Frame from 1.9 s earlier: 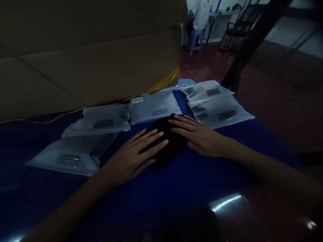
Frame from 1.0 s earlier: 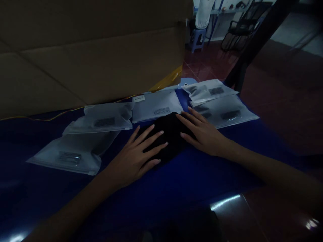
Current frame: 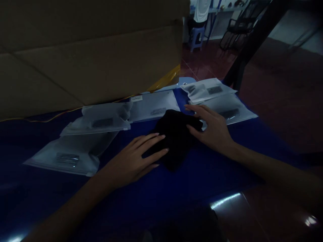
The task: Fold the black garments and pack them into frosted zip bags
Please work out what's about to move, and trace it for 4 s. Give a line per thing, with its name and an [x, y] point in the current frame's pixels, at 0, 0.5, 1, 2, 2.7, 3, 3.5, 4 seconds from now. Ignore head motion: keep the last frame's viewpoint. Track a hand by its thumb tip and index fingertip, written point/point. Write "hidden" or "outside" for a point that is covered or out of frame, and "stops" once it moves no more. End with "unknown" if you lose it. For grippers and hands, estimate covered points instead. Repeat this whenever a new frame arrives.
black garment: [174, 138] [161, 144] [165, 146] [165, 157] [162, 158] [158, 159] [171, 150] [175, 147]
frosted zip bag: [153, 106] [153, 106] [153, 106] [159, 119] [159, 121] [166, 123] [164, 130] [167, 135]
left hand: [156, 161]/[169, 151] [152, 152]/[166, 142] [161, 162]/[164, 134] [145, 150]/[158, 138] [138, 144]/[148, 139] [143, 150]/[155, 140] [155, 156]/[159, 153] [158, 170]/[172, 166]
right hand: [189, 124]/[183, 106] [178, 169]/[163, 168] [175, 156]/[168, 145] [180, 149]/[172, 148] [180, 149]/[174, 149] [176, 155]/[171, 154] [186, 138]/[173, 132] [192, 141]/[186, 144]

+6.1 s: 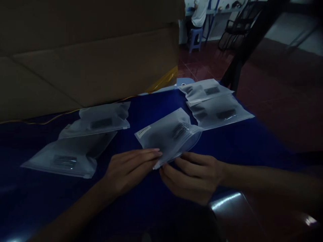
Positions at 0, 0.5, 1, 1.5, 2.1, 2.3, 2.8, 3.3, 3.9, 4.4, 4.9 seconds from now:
frosted zip bag: [168, 136] [168, 134] [160, 126] [159, 125] [156, 135] [158, 143] [159, 143] [161, 145] [196, 108] [211, 104] [212, 103]
left hand: [155, 165]/[162, 160] [158, 165]/[166, 161] [144, 148]/[147, 149] [140, 145]/[143, 147] [144, 163]/[140, 173] [152, 170]/[157, 161] [161, 172]/[161, 136] [159, 184]/[161, 138] [136, 139]/[140, 121] [140, 140]/[131, 124] unknown
right hand: [168, 182]/[162, 175] [169, 175]/[167, 171] [183, 135]/[180, 137] [197, 124]/[192, 126] [182, 137]/[166, 128] [177, 149]/[161, 132] [176, 152]/[161, 132] [176, 145]/[163, 136] [201, 116]/[184, 105] [201, 119]/[196, 97] [170, 155]/[165, 148]

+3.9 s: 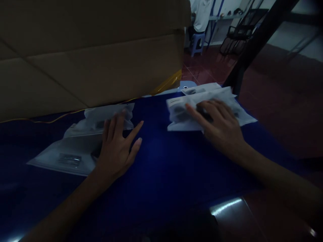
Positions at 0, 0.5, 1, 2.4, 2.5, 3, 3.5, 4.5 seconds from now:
frosted zip bag: [201, 111] [215, 108] stops
frosted zip bag: [103, 120] [104, 121] hidden [163, 125] [163, 125] [161, 125] [166, 133] [168, 140]
black garment: hidden hidden hidden hidden hidden hidden [159, 135] [172, 162]
left hand: [141, 140]/[144, 123] [144, 141]/[135, 125] unknown
right hand: [205, 119]/[189, 107] [205, 121]/[200, 100] [173, 156]/[169, 150] [191, 137]/[197, 141] [191, 136]/[196, 140] [190, 136]/[194, 138] [178, 148]/[166, 140] [180, 174]/[177, 169]

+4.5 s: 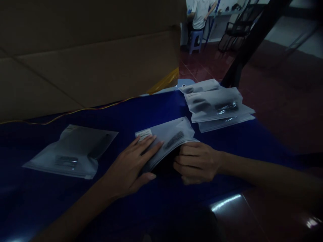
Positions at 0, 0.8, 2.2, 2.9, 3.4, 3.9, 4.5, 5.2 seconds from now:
frosted zip bag: [165, 140] [153, 115] [153, 110] stops
black garment: [169, 161] [167, 149] [165, 154] [159, 142] [156, 142] [160, 166] [162, 173] [161, 173]
left hand: [156, 179]/[162, 142] [139, 140]/[145, 131] [161, 169]/[152, 128] [121, 143]/[131, 129] [124, 131]/[125, 128] outside/[116, 231] [154, 168]/[162, 147] [159, 173]/[162, 141]
right hand: [178, 173]/[174, 168] [172, 165]/[166, 147] [179, 152]/[170, 148] [197, 128]/[189, 110] [176, 140]/[178, 120] [197, 164]/[195, 165] [183, 138]/[180, 128] [179, 141]/[174, 130]

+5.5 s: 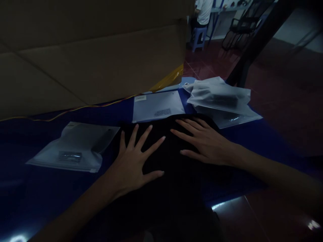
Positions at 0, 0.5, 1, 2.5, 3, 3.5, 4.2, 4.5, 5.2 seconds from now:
black garment: [166, 171] [164, 169] [163, 169] [162, 146] [163, 141] [166, 140] [164, 142] [169, 140] [170, 141]
left hand: [163, 171]/[164, 138] [158, 168]/[157, 135] [157, 164]/[157, 133] unknown
right hand: [181, 153]/[172, 129] [184, 152]/[171, 131] [185, 150]/[172, 129] [195, 131]/[191, 136] [204, 137]/[187, 110] [191, 121]/[190, 115] [182, 150]/[169, 134] [190, 129]/[188, 118] [195, 123]/[196, 118]

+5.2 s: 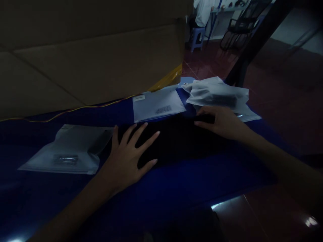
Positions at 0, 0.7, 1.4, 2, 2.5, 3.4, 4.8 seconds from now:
frosted zip bag: [158, 106] [158, 106] [158, 106] [158, 106] [158, 106] [158, 106] [154, 116]
black garment: [169, 141] [170, 147] [160, 148] [168, 141] [170, 142] [164, 154] [164, 161]
left hand: [155, 158]/[158, 133] [133, 146]/[150, 124] [148, 145]/[154, 124] [164, 169]/[167, 139] [167, 180]/[170, 141] [161, 163]/[169, 138] [144, 137]/[147, 129]
right hand: [194, 123]/[195, 118] [194, 117]/[182, 115] [178, 164]/[160, 151] [182, 133]/[192, 115] [186, 133]/[188, 121] [175, 180]/[164, 161] [181, 159]/[172, 157]

